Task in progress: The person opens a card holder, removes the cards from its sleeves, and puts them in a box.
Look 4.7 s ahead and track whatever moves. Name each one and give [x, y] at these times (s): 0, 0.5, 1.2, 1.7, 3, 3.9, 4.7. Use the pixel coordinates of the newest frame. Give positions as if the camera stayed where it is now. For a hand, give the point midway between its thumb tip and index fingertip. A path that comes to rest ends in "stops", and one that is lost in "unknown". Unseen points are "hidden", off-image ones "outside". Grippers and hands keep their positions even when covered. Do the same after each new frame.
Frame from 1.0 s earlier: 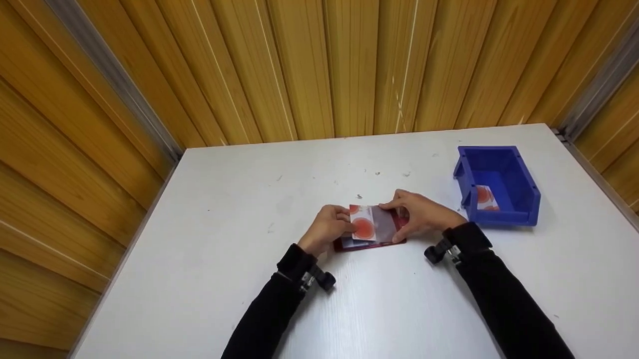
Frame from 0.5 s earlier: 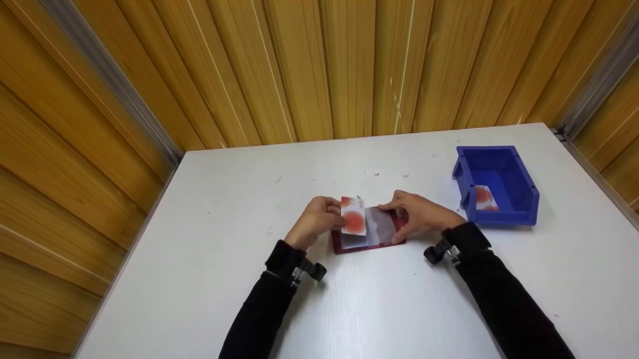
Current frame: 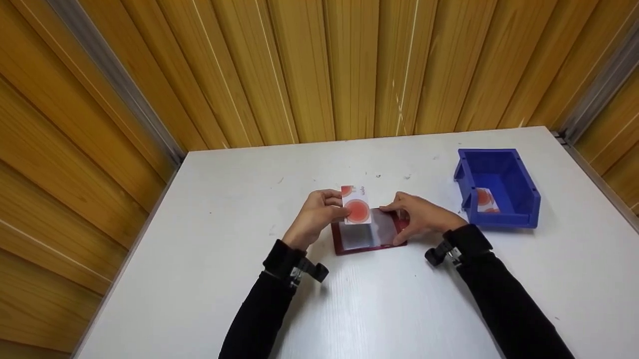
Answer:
red and white card: [355, 204] [371, 211] [375, 215] [404, 192] [481, 174] hidden hidden
left hand: [354, 208] [370, 215] [383, 221] [365, 232] stops
right hand: [392, 230] [381, 192] [388, 199] [418, 175] [498, 166] [485, 185] [443, 164]

